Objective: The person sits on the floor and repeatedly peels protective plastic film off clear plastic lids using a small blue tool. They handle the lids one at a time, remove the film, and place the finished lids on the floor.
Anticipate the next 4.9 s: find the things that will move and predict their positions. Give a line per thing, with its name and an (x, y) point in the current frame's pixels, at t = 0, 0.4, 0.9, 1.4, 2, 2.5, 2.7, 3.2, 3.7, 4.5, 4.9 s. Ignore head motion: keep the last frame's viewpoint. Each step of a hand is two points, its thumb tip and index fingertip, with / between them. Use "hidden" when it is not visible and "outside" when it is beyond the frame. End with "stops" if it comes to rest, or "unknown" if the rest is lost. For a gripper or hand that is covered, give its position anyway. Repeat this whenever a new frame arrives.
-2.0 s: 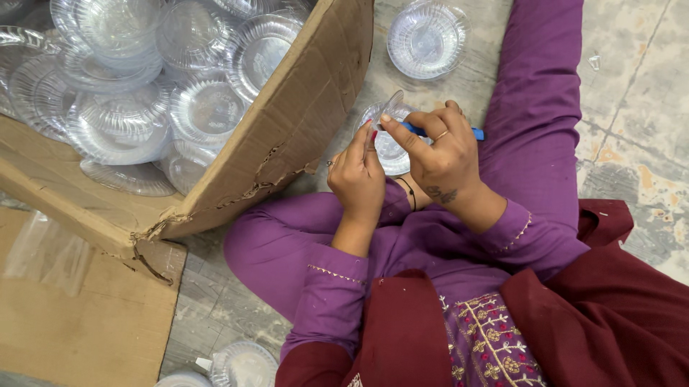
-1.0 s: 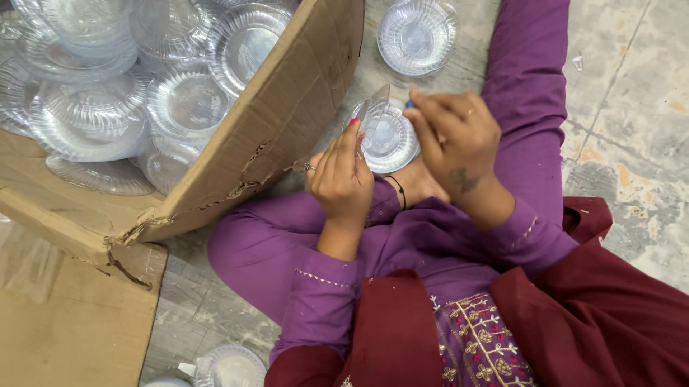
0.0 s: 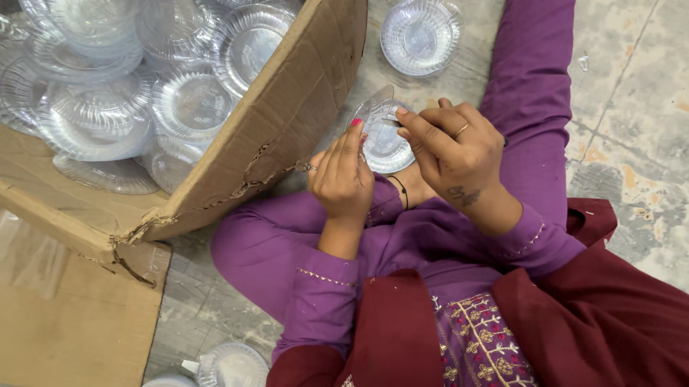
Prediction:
blue craft knife: (436, 131) (465, 103) (449, 104) (449, 94) (426, 140) (425, 145) (429, 142) (427, 138) (427, 134) (438, 143) (482, 105)
clear fluted plastic lid: (372, 120) (383, 129) (386, 138) (400, 143) (371, 122) (373, 119) (372, 120) (383, 123) (382, 124) (393, 127) (395, 131)
left hand: (356, 140)/(358, 123) (362, 145)/(364, 128) (359, 131)/(364, 119) (385, 138)/(394, 123) (367, 135)/(360, 111) (366, 135)/(359, 111) (367, 136)/(359, 112) (374, 135)/(367, 112) (373, 136)/(367, 110) (380, 143)/(378, 116) (378, 142)/(375, 118)
right hand: (400, 128)/(400, 107) (423, 95)/(419, 81) (428, 99)/(425, 82) (431, 96)/(432, 73) (383, 147)/(388, 124) (393, 147)/(395, 129) (388, 143)/(392, 124) (394, 136)/(397, 116) (396, 136)/(399, 116) (403, 141)/(406, 119) (454, 90)/(460, 72)

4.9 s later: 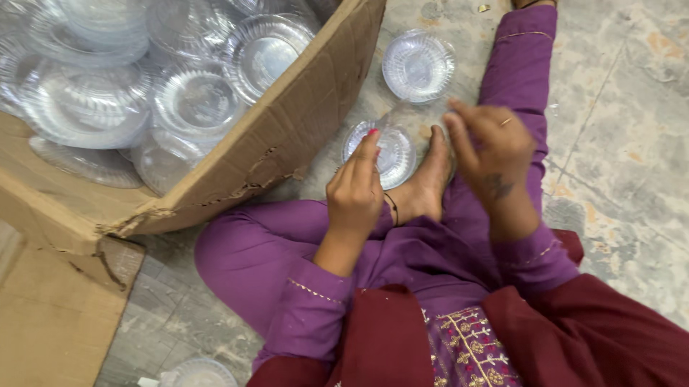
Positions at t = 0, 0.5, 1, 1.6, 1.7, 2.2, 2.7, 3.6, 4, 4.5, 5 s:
blue craft knife: (469, 129) (442, 145) (424, 164) (427, 144) (425, 149) (416, 152) (404, 157) (408, 154) (456, 119) (471, 127) (416, 156)
clear fluted plastic lid: (390, 145) (391, 141) (384, 138) (383, 145) (384, 144) (384, 145) (378, 147) (383, 147) (392, 161) (418, 99) (433, 59)
left hand: (372, 154)/(373, 131) (370, 154)/(372, 130) (370, 150)/(369, 127) (371, 155)/(371, 131) (376, 156)/(373, 131) (380, 157)/(374, 134) (372, 159)/(367, 136) (368, 158)/(368, 136) (362, 152)/(352, 124) (348, 143)/(339, 134) (342, 163)/(324, 155)
right hand: (446, 114)/(452, 98) (418, 132)/(423, 130) (397, 158)/(407, 151) (415, 149)/(415, 146) (393, 182)/(420, 157) (381, 174)/(415, 158) (374, 172)/(410, 167) (393, 163)/(401, 157) (441, 115)/(434, 114) (461, 93)/(460, 96) (392, 135)/(404, 131)

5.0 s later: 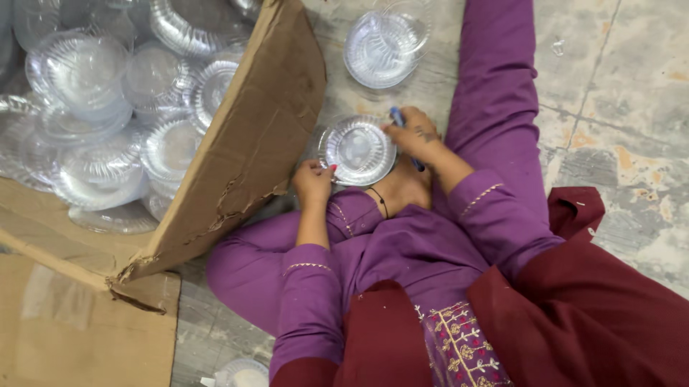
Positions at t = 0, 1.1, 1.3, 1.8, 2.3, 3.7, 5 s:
blue craft knife: (407, 135) (500, 159) outside outside (638, 285) (569, 255) (552, 262)
clear fluted plastic lid: (356, 151) (326, 143) (308, 163) (367, 255) (326, 182) (235, 174) (242, 180)
left hand: (338, 159)/(320, 155) (288, 177)/(281, 162) (261, 197)/(254, 179) (254, 284)/(240, 248) (253, 210)/(235, 190) (199, 206)/(192, 195) (207, 213)/(200, 204)
right hand: (377, 121)/(389, 113) (505, 135)/(493, 97) outside outside (640, 309)/(641, 328) (579, 277)/(592, 279) (585, 289)/(597, 288)

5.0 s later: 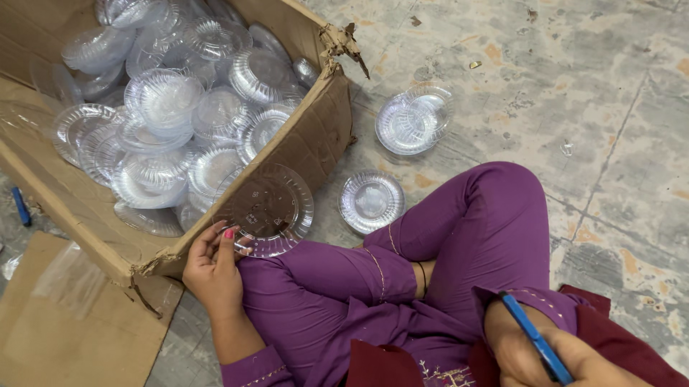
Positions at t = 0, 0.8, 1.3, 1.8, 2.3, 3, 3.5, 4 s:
blue craft knife: (539, 344) (558, 332) (532, 342) (553, 337) (598, 248) (593, 161) (411, 154) (426, 156)
clear fluted plastic lid: (266, 210) (265, 209) (265, 208) (264, 209) (262, 209) (356, 172) (366, 197) (369, 184)
left hand: (228, 232)/(223, 223) (226, 232)/(221, 223) (227, 232)/(222, 223) (226, 231)/(221, 222) (222, 235)/(218, 225) (319, 144)/(324, 137) (337, 169)/(331, 151) (305, 156)/(332, 157)
right hand: (570, 379)/(583, 380) (553, 367)/(567, 363) (563, 369)/(575, 361) (568, 376)/(582, 365) (580, 271)/(596, 252) (585, 165)/(588, 151) (401, 150)/(385, 147) (404, 147)/(399, 139)

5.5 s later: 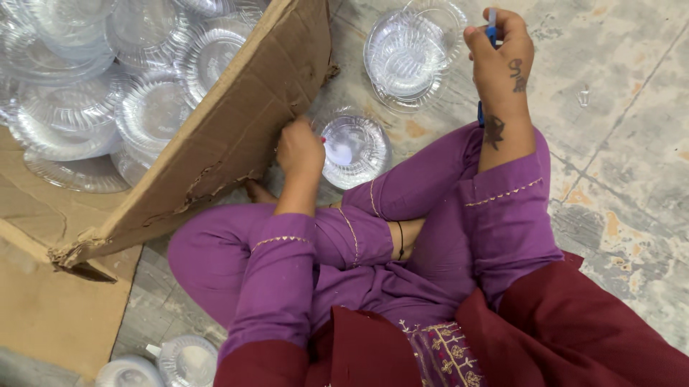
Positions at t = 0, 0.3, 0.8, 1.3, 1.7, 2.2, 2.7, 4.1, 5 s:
blue craft knife: (488, 65) (432, 101) (441, 85) (457, 77) (440, 78) (411, 90) (395, 145) (395, 174) (399, 156)
clear fluted plastic lid: (351, 146) (351, 126) (365, 73) (383, 56) (362, 43) (364, 161) (368, 225) (352, 228) (323, 184)
left hand: (320, 135)/(310, 126) (306, 106)/(309, 100) (298, 87)/(299, 72) (351, 109)/(357, 104) (321, 84)/(318, 74) (350, 111)/(346, 105) (379, 167)/(374, 164) (360, 169)/(351, 162) (312, 125)/(310, 127)
right hand: (468, 21)/(484, 4) (399, 83)/(396, 75) (413, 53)/(413, 46) (442, 33)/(446, 42) (430, 36)/(429, 18) (419, 62)/(393, 68) (449, 173)/(404, 159) (422, 238)/(395, 187) (426, 235)/(403, 166)

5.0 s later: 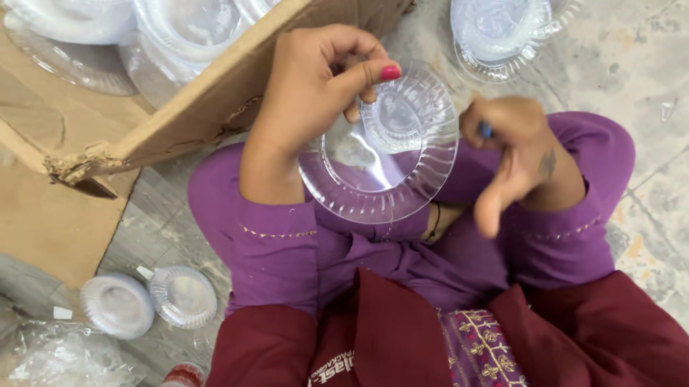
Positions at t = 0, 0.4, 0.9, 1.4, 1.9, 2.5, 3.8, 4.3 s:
blue craft knife: (486, 131) (470, 127) (468, 127) (474, 128) (477, 131) (472, 124) (464, 99) (481, 81)
clear fluted plastic lid: (377, 142) (400, 179) (394, 174) (393, 162) (385, 142) (397, 171) (396, 123) (405, 72)
left hand: (392, 64)/(386, 66) (434, 110)/(428, 106) (428, 107)/(418, 102) (423, 90)/(411, 88) (408, 65)/(399, 68) (438, 112)/(428, 107) (418, 75)/(406, 61) (379, 28)/outside
right hand: (494, 233)/(481, 143) (498, 212)/(471, 139) (485, 211)/(468, 139) (483, 192)/(474, 139) (476, 161)/(475, 137) (498, 209)/(474, 137) (454, 62)/(438, 77) (459, 53)/(451, 37)

